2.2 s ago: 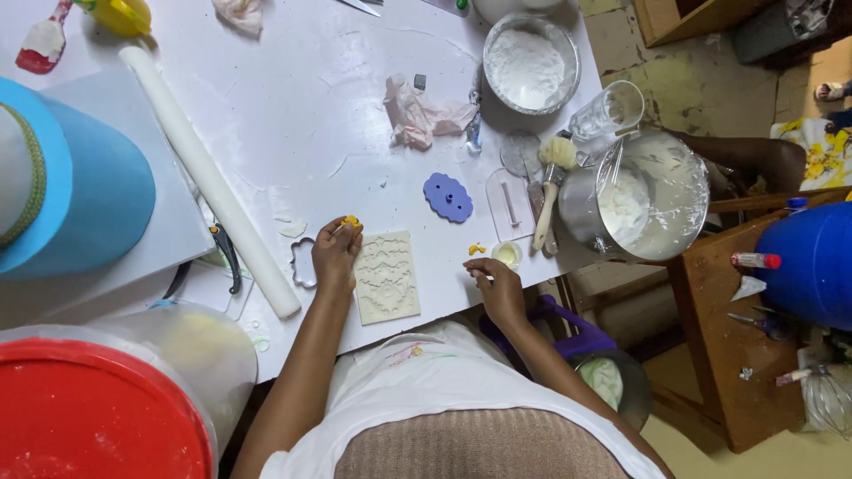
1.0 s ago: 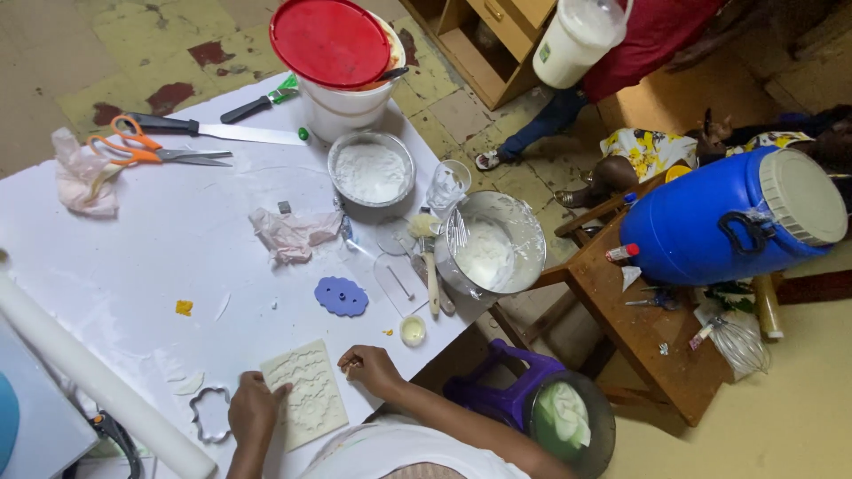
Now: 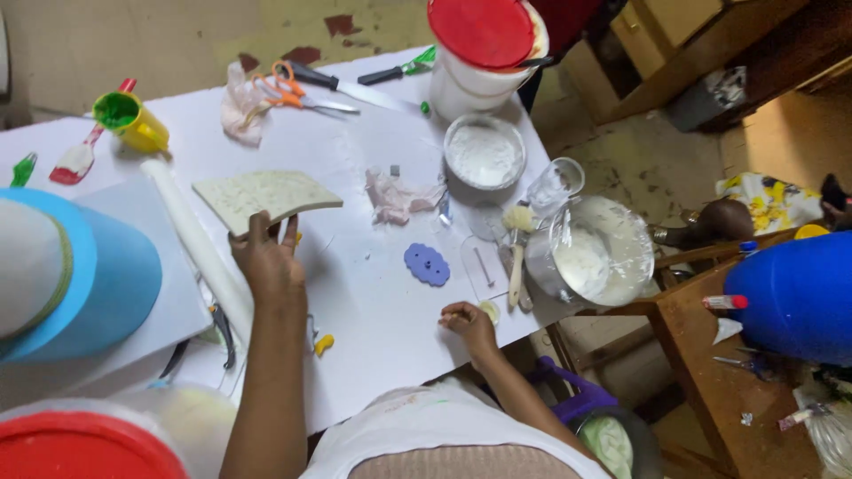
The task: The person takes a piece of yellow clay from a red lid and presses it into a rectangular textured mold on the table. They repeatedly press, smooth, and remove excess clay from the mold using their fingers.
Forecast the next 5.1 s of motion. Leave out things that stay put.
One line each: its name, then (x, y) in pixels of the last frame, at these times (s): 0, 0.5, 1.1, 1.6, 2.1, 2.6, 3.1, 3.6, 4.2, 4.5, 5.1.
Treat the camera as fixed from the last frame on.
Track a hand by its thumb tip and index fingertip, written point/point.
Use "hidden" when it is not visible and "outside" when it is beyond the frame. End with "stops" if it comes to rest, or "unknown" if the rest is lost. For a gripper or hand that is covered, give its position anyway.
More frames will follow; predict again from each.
cream rectangular textured mold: (266, 198) (343, 316) (367, 323) (367, 323) (367, 323) (367, 323) (372, 323) (376, 322) (383, 323) (373, 324) (366, 328)
small yellow clay lump: (324, 343) (323, 342) (322, 340) (366, 351) (327, 345) (320, 343) stops
small yellow clay piece: hidden hidden hidden hidden (411, 326) (402, 339) (421, 322) (427, 329) (434, 337) (422, 344) (419, 341)
left hand: (266, 212)/(246, 215) (317, 326)/(321, 327) (326, 355)/(321, 330) (364, 360)/(360, 346) (331, 357)/(325, 337) (387, 357)/(368, 315) (362, 336)/(351, 317) (298, 311)/(301, 302) (373, 346)/(363, 340) (367, 347)/(359, 335) (350, 353)/(341, 328)
right hand: (444, 319)/(444, 310) (458, 310)/(456, 306) (427, 314)/(419, 321) (361, 349)/(363, 344) (402, 328)/(399, 323) (401, 327)/(394, 323) (411, 321)/(409, 320) (413, 324)/(402, 328) (414, 340)/(422, 337) (402, 345)/(408, 346) (420, 331)/(410, 331)

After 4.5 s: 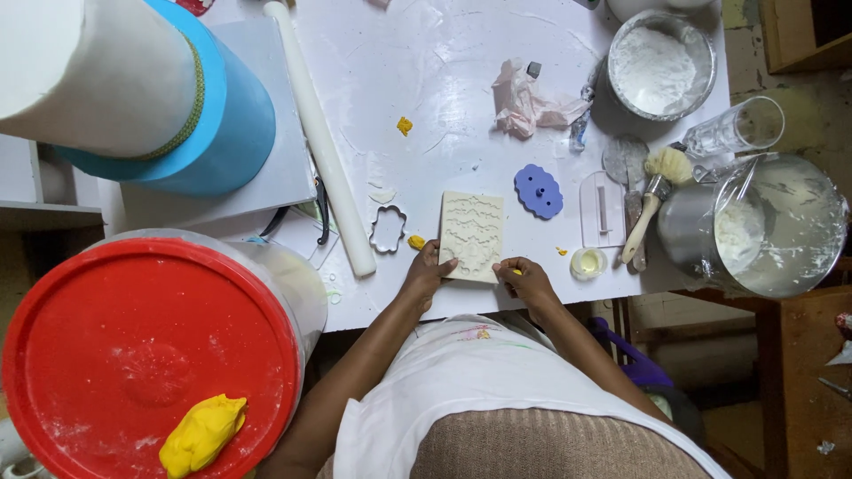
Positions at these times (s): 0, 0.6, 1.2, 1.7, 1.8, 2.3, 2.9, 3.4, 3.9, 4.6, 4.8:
small yellow clay piece: (516, 271) (514, 267) (499, 246) (491, 251) (491, 256) (493, 255) (491, 256) (490, 257) (494, 262) (470, 232) (464, 231)
left hand: (459, 258)/(452, 244) (445, 259)/(441, 232) (453, 276)/(462, 238) (461, 268)/(460, 235) (461, 268)/(458, 231) (458, 272)/(457, 234) (456, 275)/(463, 243) (453, 275)/(460, 241) (454, 273)/(457, 247) (446, 264)/(451, 230) (443, 260)/(445, 225)
right hand: (495, 267)/(499, 269) (519, 258)/(507, 255) (498, 247)/(492, 244) (489, 254)/(483, 250) (492, 255)/(483, 255) (492, 257)/(484, 249) (492, 256)/(489, 244) (491, 258)/(488, 249) (490, 263)/(488, 257) (465, 234)/(466, 229) (464, 237)/(466, 229)

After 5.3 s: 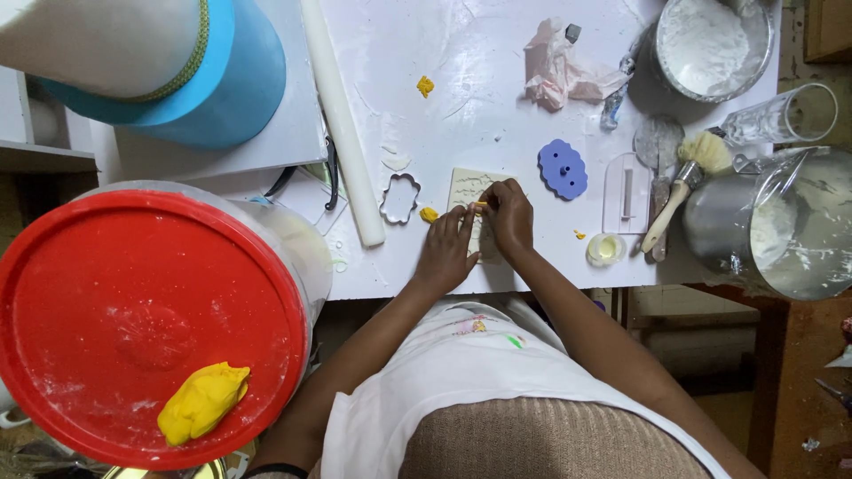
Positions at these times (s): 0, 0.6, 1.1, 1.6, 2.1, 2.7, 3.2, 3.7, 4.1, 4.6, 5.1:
small yellow clay piece: (479, 206) (529, 190) (557, 213) stops
left hand: (479, 252)/(472, 205) (484, 252)/(474, 203) (485, 246)/(480, 201) (473, 237)/(472, 193) (456, 235)/(480, 200) (463, 234)/(488, 202) (461, 238)/(480, 204) (455, 239)/(474, 208) (458, 235)/(481, 202) (464, 243)/(490, 209) (471, 239)/(487, 202)
right hand: (474, 206)/(486, 201) (529, 193)/(532, 186) (509, 242)/(505, 205) (501, 228)/(489, 199) (510, 242)/(484, 222) (560, 254)/(548, 236) (506, 239)/(501, 204) (507, 220)/(483, 189) (522, 205)/(530, 176) (556, 251)/(544, 223) (509, 244)/(507, 205)

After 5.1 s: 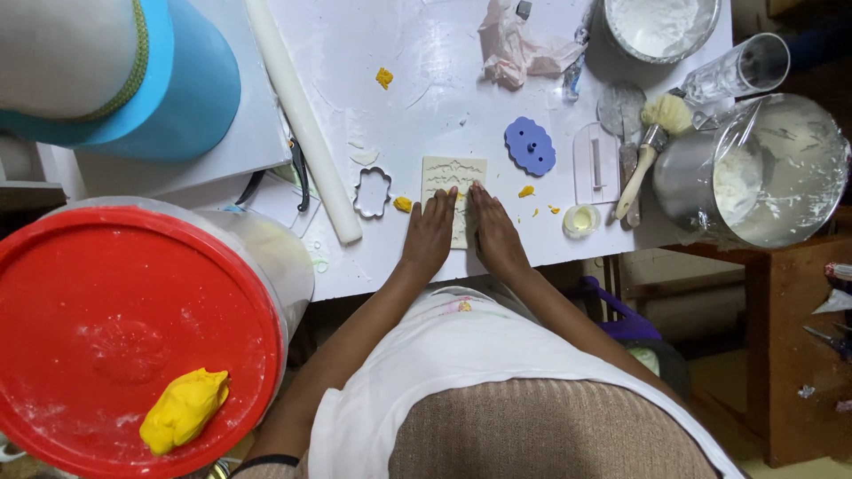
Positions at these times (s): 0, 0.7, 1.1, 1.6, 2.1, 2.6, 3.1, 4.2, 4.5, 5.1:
cream rectangular textured mold: (454, 204) (454, 204) (454, 204) (465, 210) (475, 225) (477, 224) (475, 227) (450, 222) stops
molded yellow clay ornament: (457, 194) (450, 193) (452, 197) (477, 202) (491, 215) (496, 206) (502, 205) (480, 201) (465, 181) (363, 80)
left hand: (445, 227)/(455, 188) (434, 221)/(423, 184) (441, 219)/(415, 176) (470, 228)/(463, 206) (486, 238)/(481, 218) (484, 234)/(479, 224) (484, 237)/(477, 227) (475, 195)/(481, 200) (470, 180)/(466, 177) (362, 81)/(359, 70)
right hand: (481, 227)/(474, 189) (468, 218)/(449, 189) (478, 208)/(467, 182) (474, 221)/(479, 196) (488, 215)/(487, 203) (493, 207)/(489, 201) (511, 193)/(496, 197) (501, 191)/(477, 190) (501, 216)/(499, 201) (525, 225)/(511, 213)

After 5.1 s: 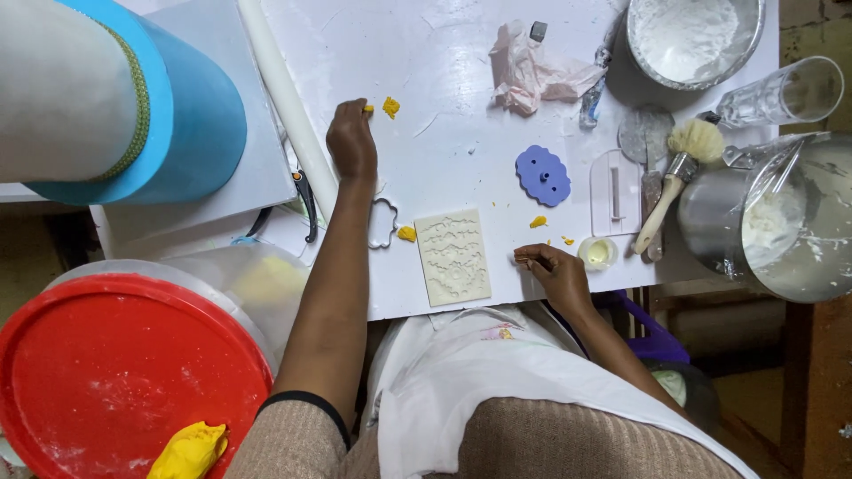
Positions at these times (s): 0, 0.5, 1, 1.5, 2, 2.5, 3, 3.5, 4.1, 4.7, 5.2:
small yellow clay piece: (538, 221) (538, 221) (538, 221) (508, 227) (476, 241) (464, 243) stops
left hand: (366, 111)/(363, 101) (385, 139)/(369, 109) (423, 211)/(416, 190) (445, 268)/(438, 231) (436, 286)/(421, 249) (450, 286)/(448, 250) (462, 285)/(456, 240) stops
right hand: (532, 262)/(518, 249) (529, 255)/(520, 239) (556, 226)/(555, 215) (499, 234)/(496, 220) (473, 248)/(468, 238) (460, 245)/(465, 243) (473, 246)/(477, 243) (470, 272)/(462, 248) (483, 257)/(476, 242) (489, 258)/(464, 244) (487, 257)/(466, 249)

